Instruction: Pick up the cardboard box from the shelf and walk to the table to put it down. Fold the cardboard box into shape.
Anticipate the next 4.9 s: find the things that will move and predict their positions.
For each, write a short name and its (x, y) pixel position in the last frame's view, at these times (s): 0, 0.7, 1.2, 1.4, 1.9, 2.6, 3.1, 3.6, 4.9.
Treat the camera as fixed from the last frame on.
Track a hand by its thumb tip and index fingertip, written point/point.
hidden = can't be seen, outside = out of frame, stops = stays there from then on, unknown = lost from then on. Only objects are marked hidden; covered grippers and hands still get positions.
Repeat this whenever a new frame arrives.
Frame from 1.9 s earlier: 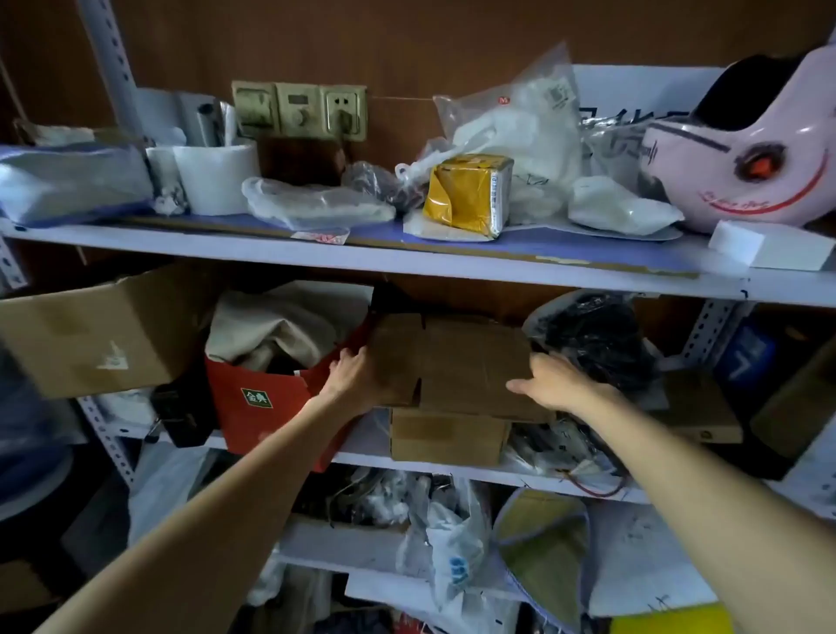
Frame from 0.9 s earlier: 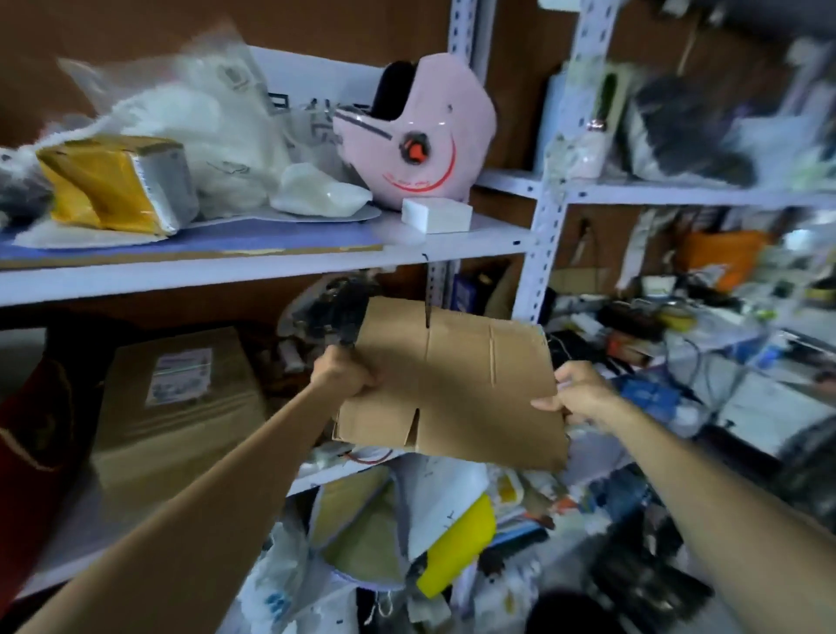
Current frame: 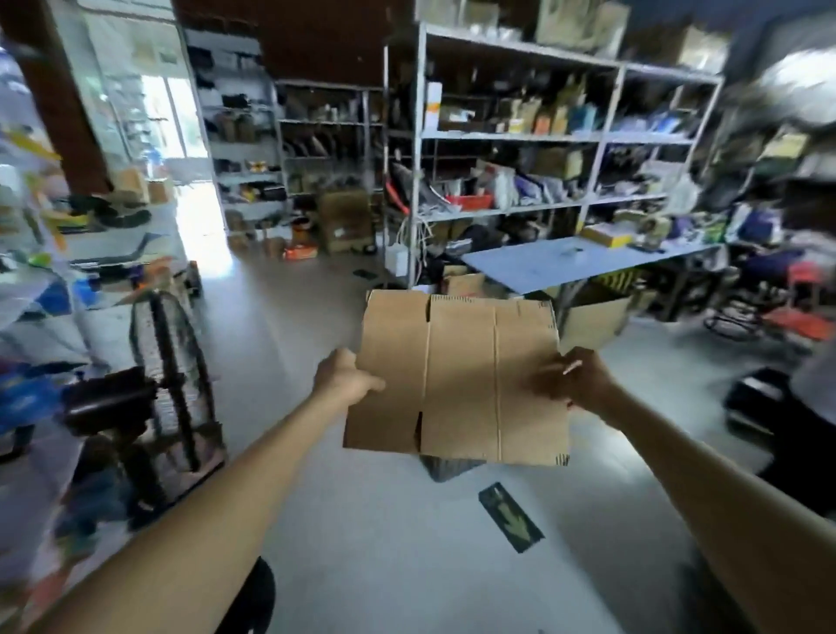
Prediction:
brown cardboard box: (460, 379) (616, 329) (665, 295) (677, 282) (675, 258) (652, 235) (604, 229) (578, 227) (562, 249)
left hand: (388, 379)/(365, 373) (557, 323)/(538, 321) (616, 289)/(603, 284) (632, 279)/(617, 275) (640, 259)/(627, 257) (627, 239)/(619, 239) (590, 231)/(580, 233) (566, 233)/(562, 234) (556, 243)/(548, 256)
right hand: (538, 394)/(557, 370) (690, 345)/(702, 335) (726, 303)/(735, 299) (727, 291)/(742, 284) (717, 265)/(726, 259) (679, 236)/(682, 232) (624, 227)/(624, 225) (592, 223)/(593, 221) (567, 246)/(569, 245)

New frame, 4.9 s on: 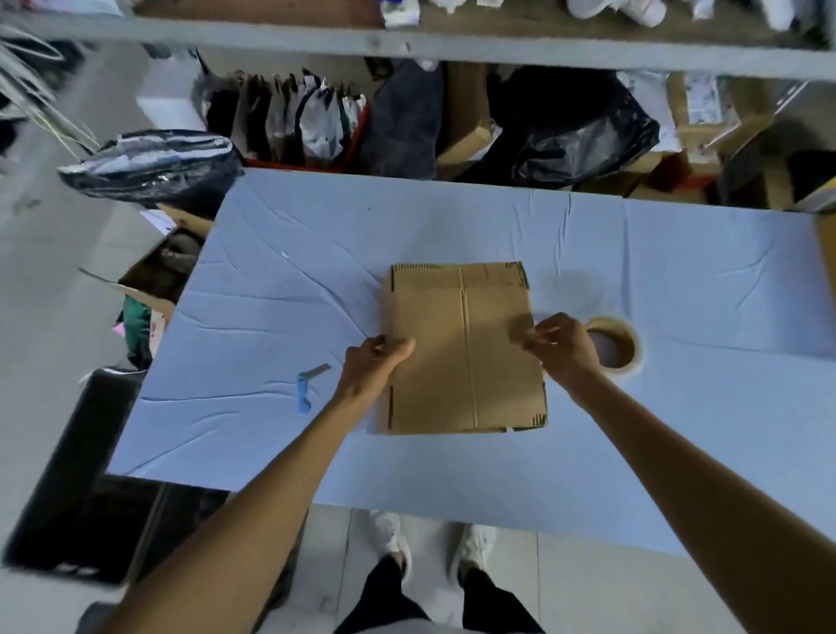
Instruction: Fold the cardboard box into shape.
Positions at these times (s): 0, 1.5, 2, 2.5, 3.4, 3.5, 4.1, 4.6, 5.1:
brown cardboard box: (462, 348) (468, 314) (460, 326) (465, 329) (467, 339) (467, 335) (472, 335) (464, 331) (468, 329)
left hand: (413, 335)/(397, 344) (411, 314)/(385, 253) (397, 300)/(394, 277) (400, 301)/(405, 288) (404, 295)/(383, 257) (409, 298)/(377, 242) (413, 315)/(401, 281) (409, 301)/(394, 288) (411, 301)/(395, 292)
right hand: (512, 343)/(533, 336) (550, 310)/(556, 240) (545, 309)/(559, 250) (546, 312)/(553, 261) (543, 307)/(557, 250) (544, 313)/(557, 242) (546, 317)/(541, 291) (532, 309)/(536, 287) (525, 309)/(539, 295)

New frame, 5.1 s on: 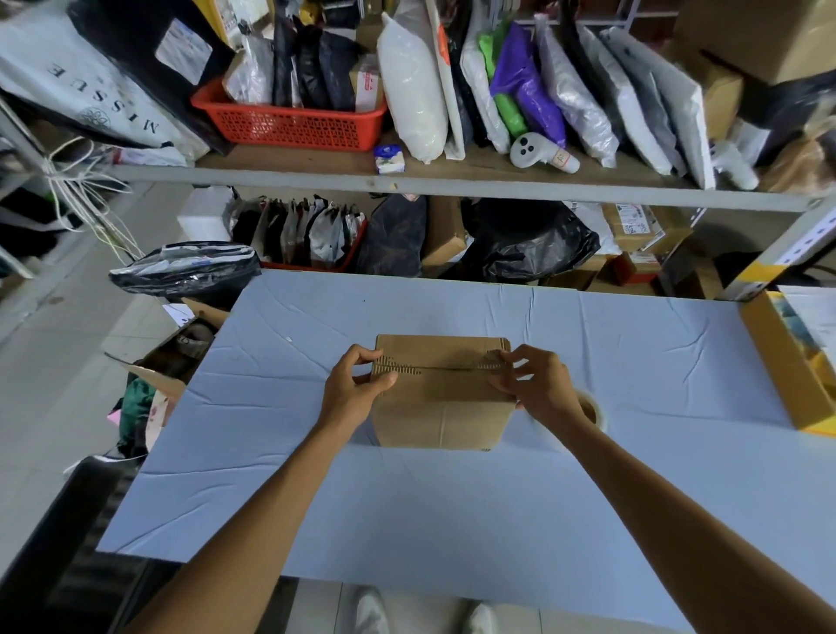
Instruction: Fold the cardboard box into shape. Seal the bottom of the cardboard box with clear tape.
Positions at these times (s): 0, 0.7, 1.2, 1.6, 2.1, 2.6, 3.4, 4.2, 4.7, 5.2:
roll of clear tape: (584, 416) (584, 416) (584, 416) (572, 413) (600, 350) (529, 296) (528, 304) (547, 325) (568, 305) (552, 352)
left hand: (395, 370)/(382, 363) (401, 354)/(390, 338) (405, 349)/(391, 322) (410, 346)/(383, 311) (423, 328)/(403, 290) (471, 293)/(472, 282) (432, 297)/(436, 290) (420, 272)/(424, 274) (402, 284)/(413, 284) (339, 296)/(341, 298)
right hand: (489, 376)/(500, 365) (495, 362)/(501, 340) (508, 349)/(517, 330) (552, 454)/(558, 418) (581, 370)/(586, 351) (536, 313)/(536, 313) (497, 308)/(530, 306) (524, 325)/(539, 315) (552, 332)/(555, 294) (535, 359)/(551, 325)

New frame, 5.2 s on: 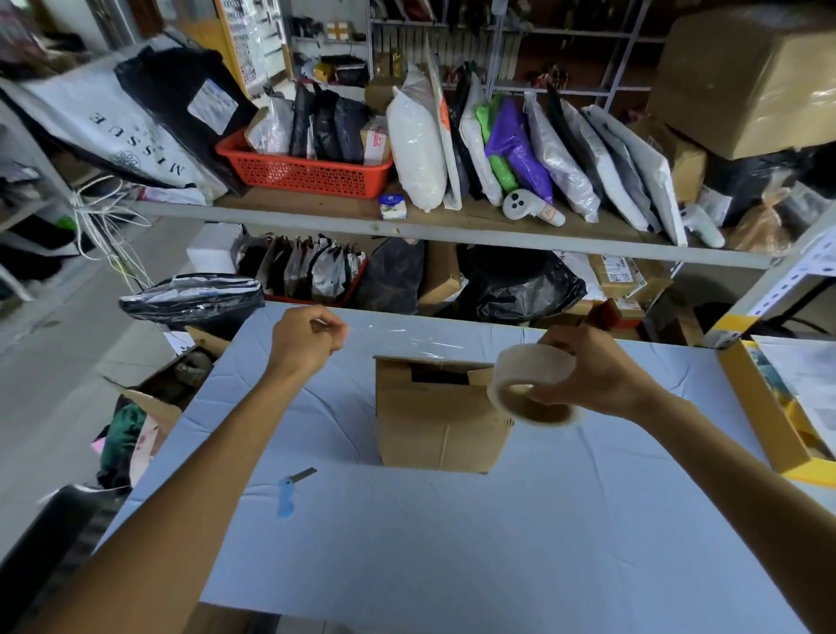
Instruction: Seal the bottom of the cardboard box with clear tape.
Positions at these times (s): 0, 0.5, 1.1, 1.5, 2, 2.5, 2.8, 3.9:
roll of clear tape: (534, 384) (571, 384) (582, 409) (571, 406) (567, 407) (568, 395) (568, 390) (567, 399)
left hand: (343, 329)/(345, 331) (341, 356)/(345, 355) (370, 379)/(359, 377) (370, 381)/(357, 379) (371, 380)/(358, 371) (371, 375)/(384, 356) (386, 372)/(386, 367) (388, 380)/(384, 371)
right hand: (522, 394)/(537, 363) (545, 408)/(558, 366) (525, 383)/(559, 381) (516, 380)/(552, 380) (514, 385)/(544, 360) (522, 375)/(525, 354) (519, 363)/(538, 352) (513, 373)/(536, 362)

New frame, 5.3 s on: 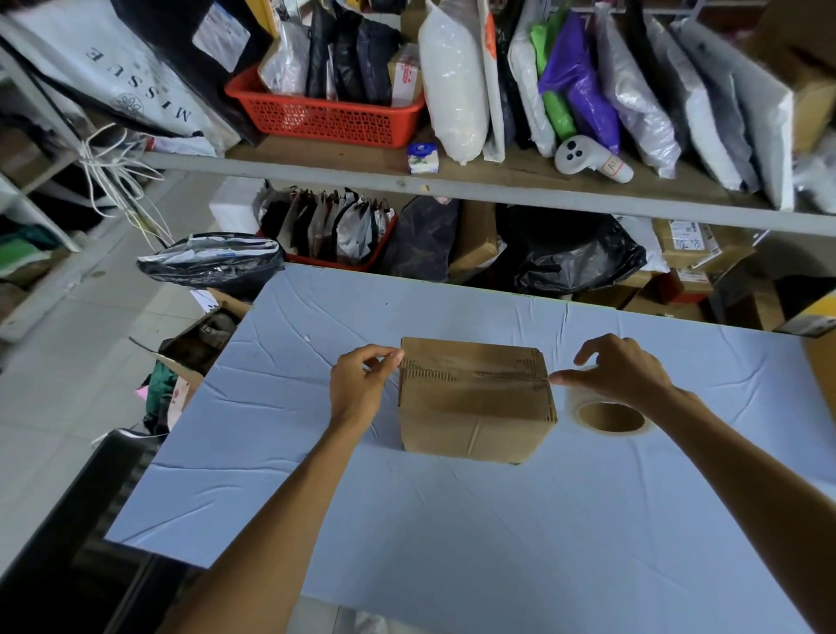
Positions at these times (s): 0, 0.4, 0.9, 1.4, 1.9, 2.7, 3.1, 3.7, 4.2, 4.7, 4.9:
brown cardboard box: (475, 399) (476, 399) (477, 400) (476, 401) (478, 401) (454, 397) (458, 401) stops
roll of clear tape: (610, 405) (609, 407) (605, 415) (607, 413) (610, 416) (588, 425) (600, 445) (593, 445) (578, 439) (589, 448) (602, 448)
left hand: (401, 350)/(401, 356) (400, 354)/(393, 363) (406, 353)/(380, 364) (408, 349)/(389, 352) (418, 351)/(402, 375) (395, 351)/(377, 375) (406, 347)/(388, 367) (432, 353)/(378, 356) (447, 384)/(499, 383) (513, 433)/(540, 401) (505, 436)/(542, 396)
right hand: (547, 370)/(576, 363) (549, 371)/(574, 363) (547, 376)/(574, 373) (551, 374)/(577, 370) (551, 377)/(579, 372) (535, 391)/(560, 381) (546, 414)/(559, 406) (548, 411)/(545, 408) (528, 412)/(538, 404) (562, 421)/(547, 418) (566, 424)/(552, 418)

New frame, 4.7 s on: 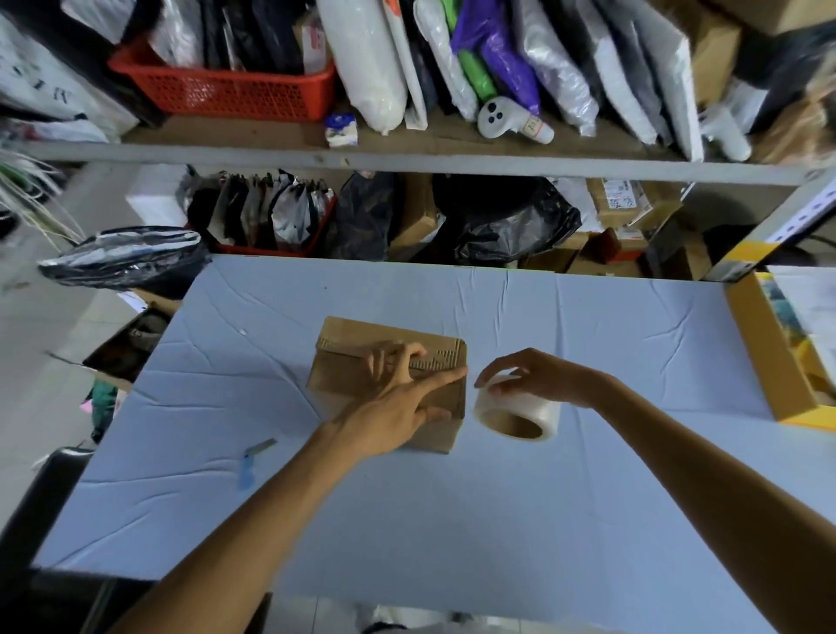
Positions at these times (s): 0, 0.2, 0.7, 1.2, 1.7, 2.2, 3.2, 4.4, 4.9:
brown cardboard box: (388, 382) (389, 380) (376, 375) stops
roll of clear tape: (517, 410) (530, 408) (516, 402) (522, 418) (542, 418) (552, 431) (540, 441) (534, 429) (544, 433)
small blue knife: (251, 463) (251, 463) (251, 463) (251, 463) (251, 463) (251, 463) (251, 463) (314, 450) (432, 375)
left hand: (441, 405)/(466, 370) (436, 408)/(467, 364) (429, 401)/(449, 356) (429, 404)/(448, 359) (428, 406)/(449, 356) (421, 400)/(444, 356) (403, 362)/(402, 331) (311, 450)/(320, 455) (441, 371)/(433, 388)
right hand: (491, 387)/(477, 386) (495, 389)/(483, 385) (500, 399)/(476, 377) (503, 393)/(486, 393) (515, 391)/(506, 389) (512, 410)/(511, 412) (508, 415)/(511, 417) (502, 410)/(502, 411) (506, 405)/(509, 410)

